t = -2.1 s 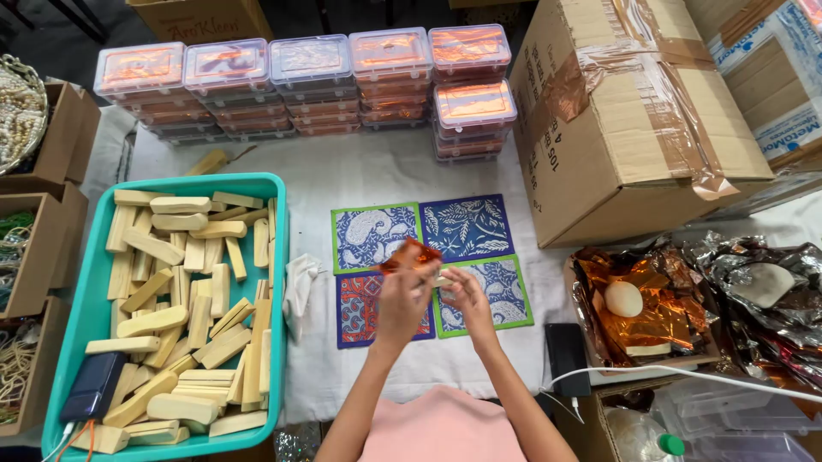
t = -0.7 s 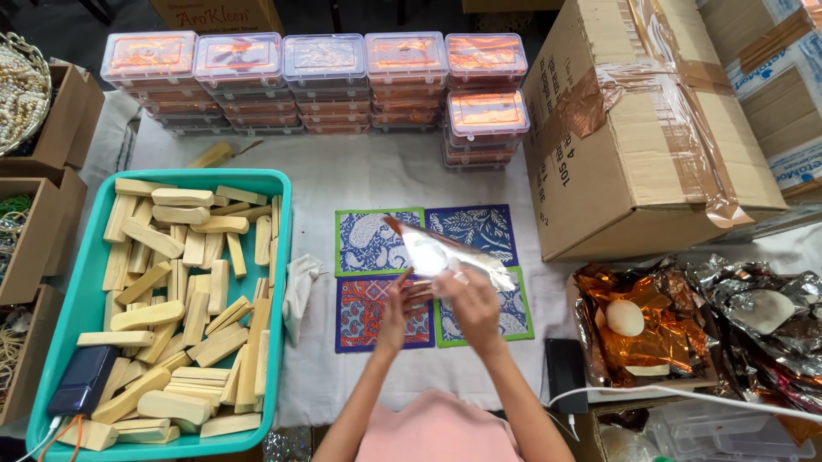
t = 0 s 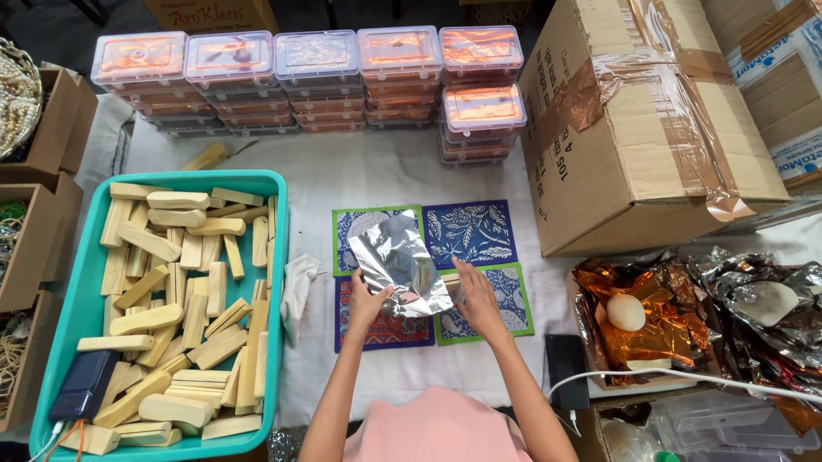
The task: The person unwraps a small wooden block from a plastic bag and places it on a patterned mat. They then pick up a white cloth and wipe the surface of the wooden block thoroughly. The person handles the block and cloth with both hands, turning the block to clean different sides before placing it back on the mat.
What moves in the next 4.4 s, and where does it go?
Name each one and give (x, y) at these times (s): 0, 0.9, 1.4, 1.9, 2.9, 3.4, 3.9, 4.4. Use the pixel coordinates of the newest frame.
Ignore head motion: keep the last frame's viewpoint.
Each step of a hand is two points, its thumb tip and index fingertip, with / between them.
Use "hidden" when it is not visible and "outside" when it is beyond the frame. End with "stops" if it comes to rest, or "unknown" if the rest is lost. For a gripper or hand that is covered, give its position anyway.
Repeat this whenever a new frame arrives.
orange and silver foil sheet: (397, 263) (421, 258) stops
small pale wooden block: (450, 278) (467, 260) (427, 293) stops
left hand: (391, 286)/(356, 265) (435, 306)/(428, 290) (405, 299)/(389, 283) (417, 306)/(413, 280) (454, 456)/(513, 457) unknown
right hand: (454, 304)/(456, 256) (473, 280)/(488, 264) (441, 304)/(445, 284) (441, 302)/(438, 277) (446, 305)/(442, 277) (445, 303)/(443, 276) (445, 305)/(444, 278) (451, 300)/(445, 274)

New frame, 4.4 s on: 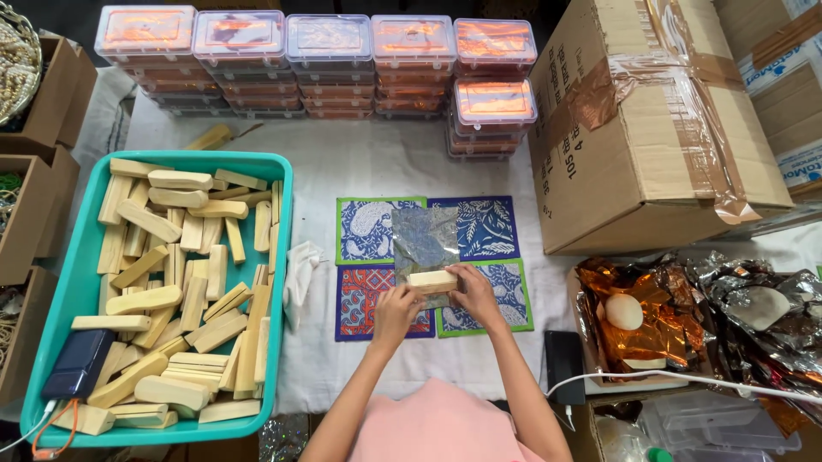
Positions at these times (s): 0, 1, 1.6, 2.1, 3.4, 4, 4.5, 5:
left hand: (424, 303)/(421, 296) (424, 311)/(418, 304) (426, 314)/(422, 306) (425, 300)/(418, 293) (430, 299)/(427, 276) (428, 299)/(433, 280) (433, 288)/(435, 269) (433, 285)/(433, 268)

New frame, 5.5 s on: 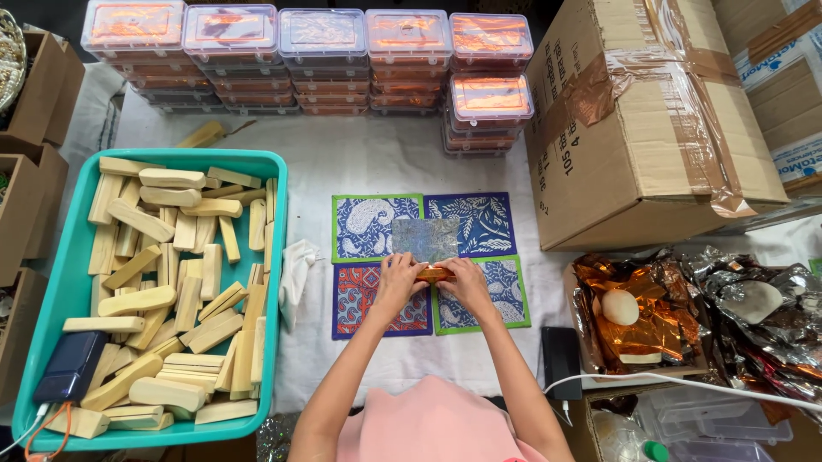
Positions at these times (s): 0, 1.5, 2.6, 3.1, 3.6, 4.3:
orange and silver foil sheet: (426, 249) (430, 248) (419, 268) stops
left hand: (426, 284)/(426, 262) (421, 278)/(425, 253) (413, 304)/(401, 273) (415, 298)/(416, 275) (417, 299)/(416, 276) (418, 286)/(412, 270)

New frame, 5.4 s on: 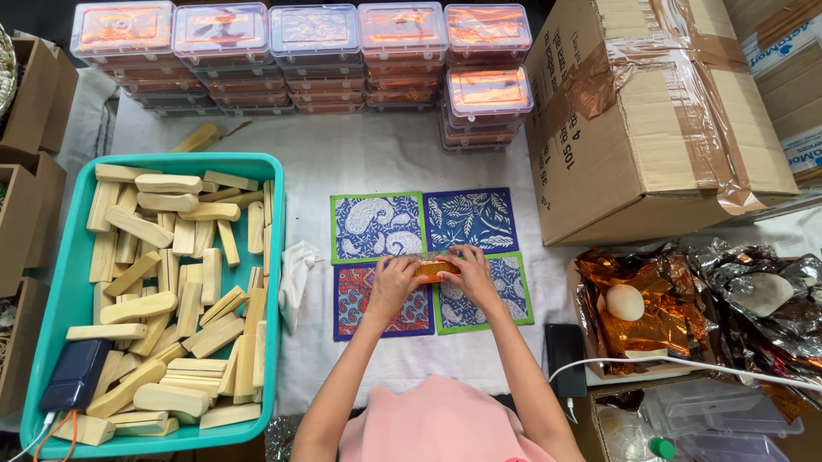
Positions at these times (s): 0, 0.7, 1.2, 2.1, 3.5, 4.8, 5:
orange and silver foil sheet: (432, 268) (440, 279) (444, 283) (439, 289) (349, 204) (338, 211) (338, 211)
left hand: (421, 275)/(416, 258) (432, 289)/(432, 281) (440, 296)/(419, 269) (434, 316)/(421, 286) (334, 214)/(325, 206) (422, 317)/(402, 281) (423, 318)/(402, 282)
right hand: (437, 278)/(439, 258) (440, 276)/(456, 257) (445, 285)/(447, 263) (449, 294)/(446, 272) stops

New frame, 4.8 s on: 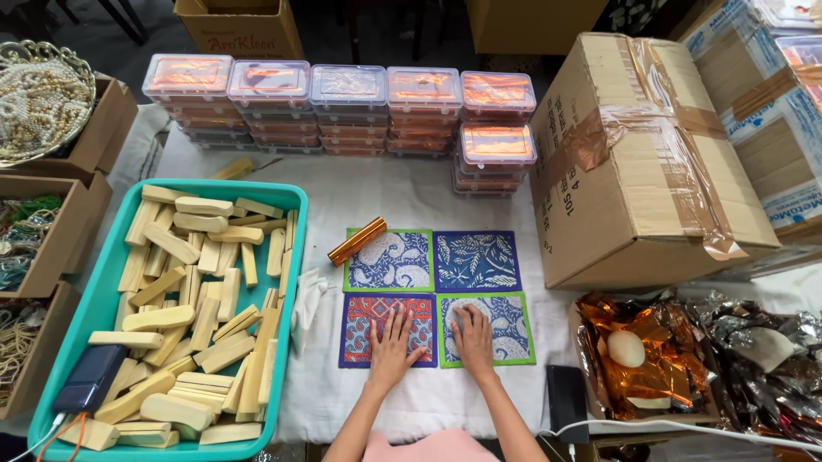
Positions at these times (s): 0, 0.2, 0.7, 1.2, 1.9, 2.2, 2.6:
white cloth: (310, 299) (310, 299) (310, 299) (310, 299) (457, 302) (464, 286) (423, 303)
left hand: (427, 347)/(409, 310) (428, 348)/(409, 311) (377, 369)/(359, 341) (332, 338)/(306, 319) (437, 335)/(445, 323) (423, 330)/(431, 319) (418, 304)/(411, 295)
right hand: (452, 322)/(456, 306) (453, 322)/(456, 306) (452, 321)/(456, 306) (448, 319)/(452, 303) (472, 289)/(457, 288) (477, 279)/(468, 274) (440, 289)/(430, 286)

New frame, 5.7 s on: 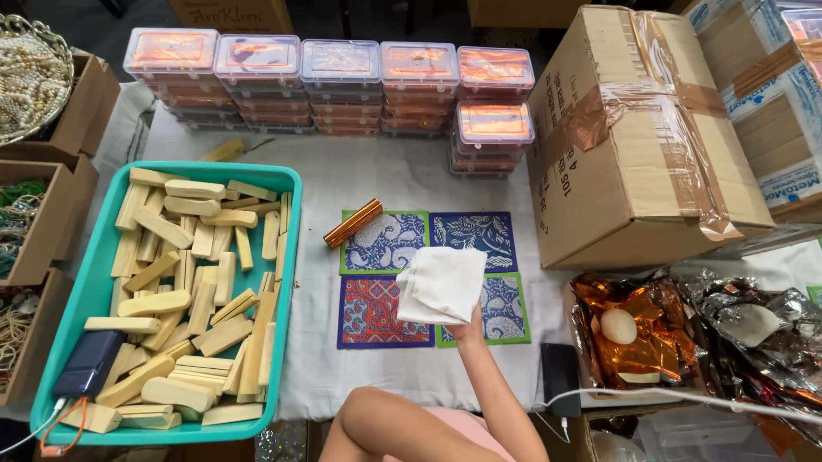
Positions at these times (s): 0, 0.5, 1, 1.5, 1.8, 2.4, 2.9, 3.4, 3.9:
right hand: (471, 281)/(452, 268) (470, 281)/(452, 268) (468, 280)/(448, 266) (471, 281)/(449, 272) (476, 282)/(456, 268) (472, 276)/(447, 264) (474, 267)/(444, 256) (470, 269)/(436, 260) (473, 270)/(445, 259)

